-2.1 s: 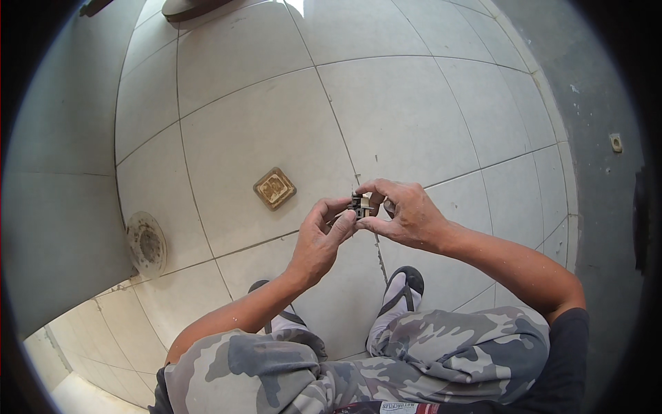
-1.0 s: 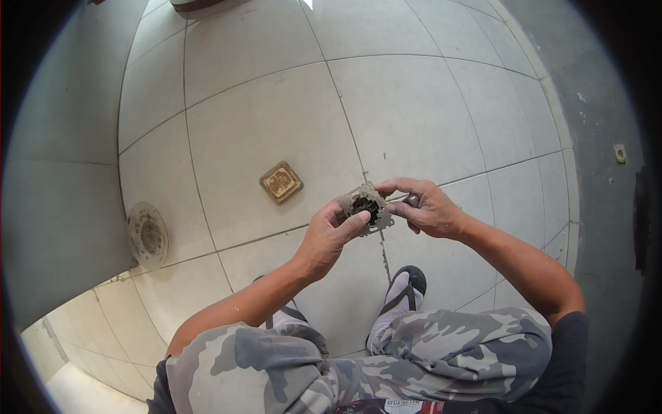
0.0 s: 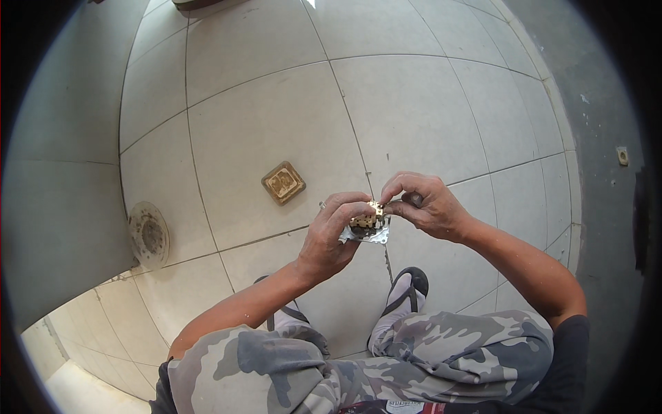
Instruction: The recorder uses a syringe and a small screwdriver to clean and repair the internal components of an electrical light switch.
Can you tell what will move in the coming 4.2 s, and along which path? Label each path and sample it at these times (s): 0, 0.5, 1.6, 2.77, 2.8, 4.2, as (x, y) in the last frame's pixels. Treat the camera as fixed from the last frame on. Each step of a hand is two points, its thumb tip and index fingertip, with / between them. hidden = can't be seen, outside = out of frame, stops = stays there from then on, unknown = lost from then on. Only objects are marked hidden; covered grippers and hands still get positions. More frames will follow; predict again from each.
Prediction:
electrical switch module with metal plate: (367, 221) (362, 210) (338, 191) (347, 201) (347, 200) (352, 188)
clear-handled screwdriver: (413, 200) (427, 191) (393, 181) (392, 209) (393, 208) (375, 171)
left hand: (364, 231)/(372, 208) (368, 216)/(364, 199) (339, 186)/(347, 177) (357, 203)/(356, 190) (357, 204)/(356, 191) (360, 189)/(354, 175)
right hand: (388, 209)/(385, 203) (405, 163)/(395, 166) (401, 191)/(389, 177) (392, 216)/(389, 212) (392, 215)/(388, 212) (379, 178)/(362, 142)

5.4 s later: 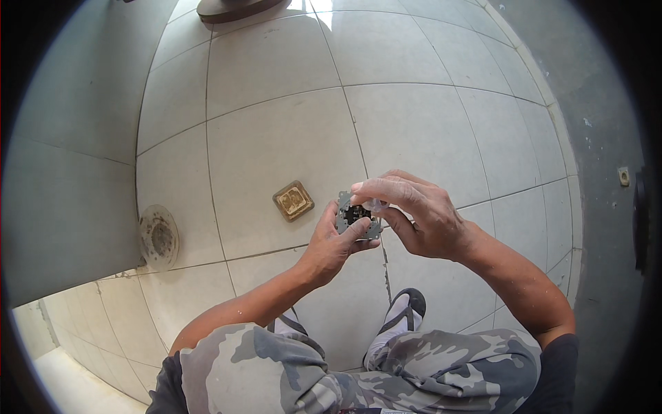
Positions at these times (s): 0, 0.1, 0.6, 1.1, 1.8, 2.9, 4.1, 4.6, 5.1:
electrical switch module with metal plate: (358, 214) (360, 213) (357, 214) (355, 209) (342, 202) (338, 191) (336, 184) (338, 184) (322, 179)
clear-handled screwdriver: (373, 205) (373, 192) (378, 188) (379, 187) (362, 194) (386, 219) (384, 211) (385, 211) (386, 201)
left hand: (367, 216)/(359, 203) (368, 216)/(361, 202) (366, 217)/(359, 200) (366, 211)/(353, 202) (354, 205)/(340, 196) (347, 198)/(328, 180) (340, 190)/(322, 177) (342, 188)/(321, 175) (335, 185)/(312, 173)
right hand: (374, 209)/(353, 185) (377, 201)/(359, 179) (382, 190)/(362, 169) (380, 192)/(385, 180) (377, 213)/(377, 195) (382, 224)/(361, 223) (380, 212)/(361, 199) (381, 225)/(365, 189) (385, 213)/(369, 177)

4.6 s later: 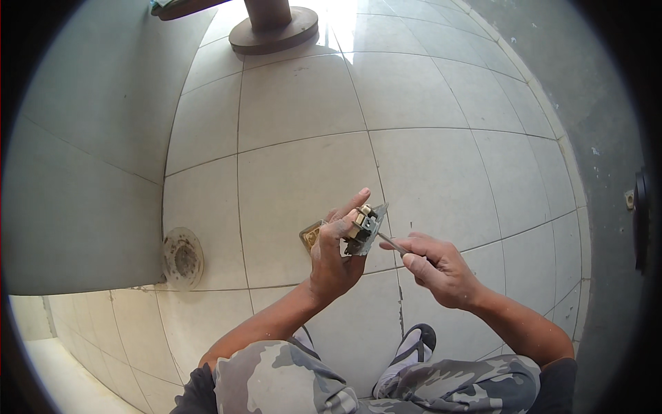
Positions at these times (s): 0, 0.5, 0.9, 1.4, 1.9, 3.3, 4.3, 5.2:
electrical switch module with metal plate: (365, 227) (351, 222) (356, 224) (355, 224) (355, 226) (375, 233) (374, 235) (367, 228)
clear-handled screwdriver: (405, 253) (407, 244) (413, 245) (412, 246) (413, 243) (398, 217) (399, 214) (398, 221)
left hand: (368, 230)/(352, 219) (362, 227)/(344, 217) (365, 228)/(347, 219) (368, 231)/(348, 217) (368, 232)/(350, 220) (375, 234)/(374, 222) (374, 234)/(373, 223) (369, 233)/(360, 223)
right hand: (401, 265)/(389, 232) (406, 254)/(394, 223) (414, 255)/(400, 228) (410, 251)/(399, 233) (410, 254)/(404, 223) (405, 219)/(403, 193) (402, 218)/(397, 190) (405, 231)/(391, 206)

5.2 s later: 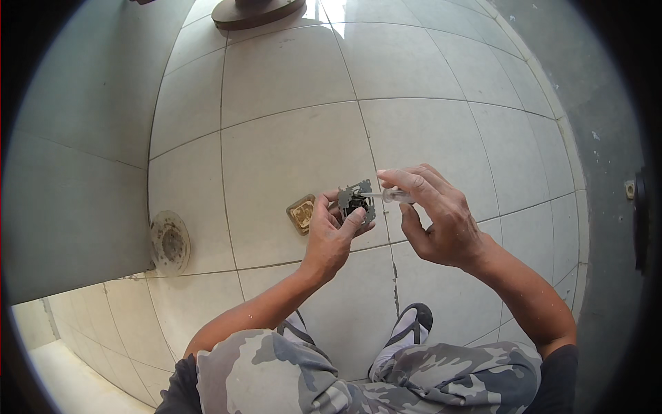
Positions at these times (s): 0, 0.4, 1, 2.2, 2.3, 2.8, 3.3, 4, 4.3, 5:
electrical switch module with metal plate: (357, 203) (342, 198) (360, 204) (364, 204) (366, 203) (365, 207) (373, 222) (380, 246) (391, 250) (395, 249)
clear-handled screwdriver: (390, 195) (399, 210) (403, 220) (412, 205) (412, 201) (414, 201) (406, 202) (405, 210) (417, 217) (426, 232)
left hand: (359, 208)/(349, 197) (347, 205)/(332, 182) (358, 228)/(351, 188) (362, 216)/(360, 187) (362, 215)/(360, 187) (357, 208)/(357, 186) (352, 213)/(366, 208) (367, 233)/(385, 236) (380, 243)/(390, 240) (386, 251)/(394, 235)
right hand: (398, 206)/(382, 178) (404, 220)/(400, 208) (400, 230)/(397, 211) (412, 216)/(411, 202) (416, 210)/(412, 198) (421, 211)/(416, 197) (396, 208)/(393, 192) (392, 230)/(393, 231) (403, 235)/(401, 237) (412, 236)/(406, 235)

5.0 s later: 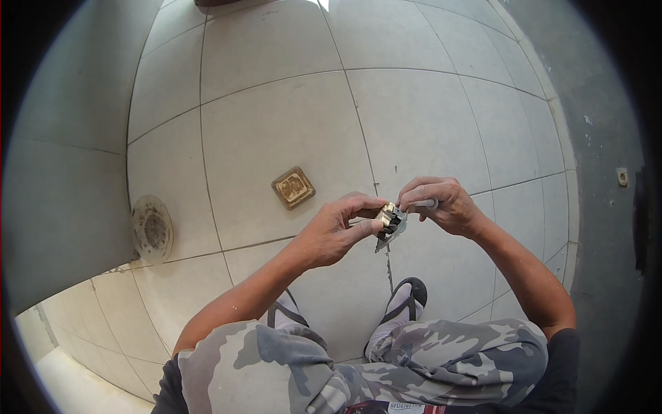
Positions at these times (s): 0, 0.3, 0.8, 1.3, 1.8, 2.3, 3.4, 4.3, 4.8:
electrical switch module with metal plate: (390, 223) (396, 220) (378, 205) (356, 191) (352, 189) (353, 190) (371, 190) (375, 195) (374, 195)
clear-handled screwdriver: (422, 204) (427, 192) (406, 189) (403, 196) (394, 212) (394, 211) (404, 163) (406, 150) (405, 154)
left hand: (381, 225)/(388, 207) (383, 234)/(391, 200) (361, 200)/(383, 190) (332, 186)/(363, 176) (329, 187)/(361, 173) (331, 189)/(362, 174) (352, 186)/(374, 181) (356, 187)/(378, 190) (355, 186)/(376, 191)
right hand: (407, 208)/(401, 208) (409, 199)/(401, 202) (396, 204)/(396, 204) (421, 205)/(408, 185) (399, 223)/(397, 211) (397, 219)/(395, 209) (409, 162)/(415, 139) (417, 133)/(412, 112) (419, 137)/(414, 120)

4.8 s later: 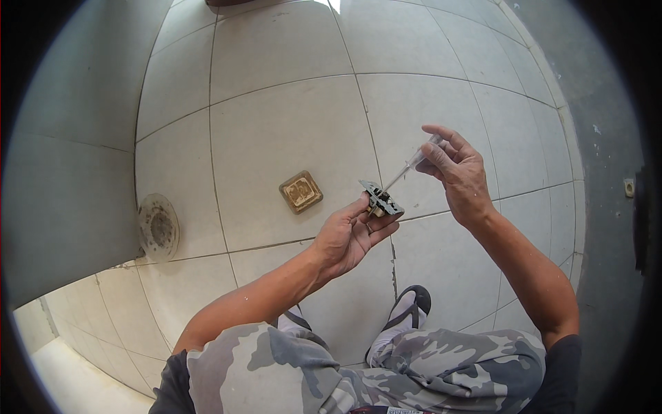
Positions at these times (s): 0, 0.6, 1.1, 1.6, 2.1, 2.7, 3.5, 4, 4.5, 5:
electrical switch module with metal plate: (381, 202) (378, 204) (379, 206) (378, 208) (378, 210) (377, 207) (377, 217) (376, 214) (375, 213) (377, 221)
clear-handled screwdriver: (413, 161) (412, 165) (413, 167) (410, 168) (410, 167) (405, 176) (392, 197) (392, 188) (396, 190) (407, 181)
right hand: (427, 145)/(422, 126) (423, 152)/(419, 130) (425, 149)/(421, 125) (420, 157)/(418, 131) (422, 157)/(417, 133) (418, 169)/(413, 129) (400, 196)/(380, 155) (395, 193)/(389, 150) (404, 187)/(392, 142) (421, 169)/(415, 142)

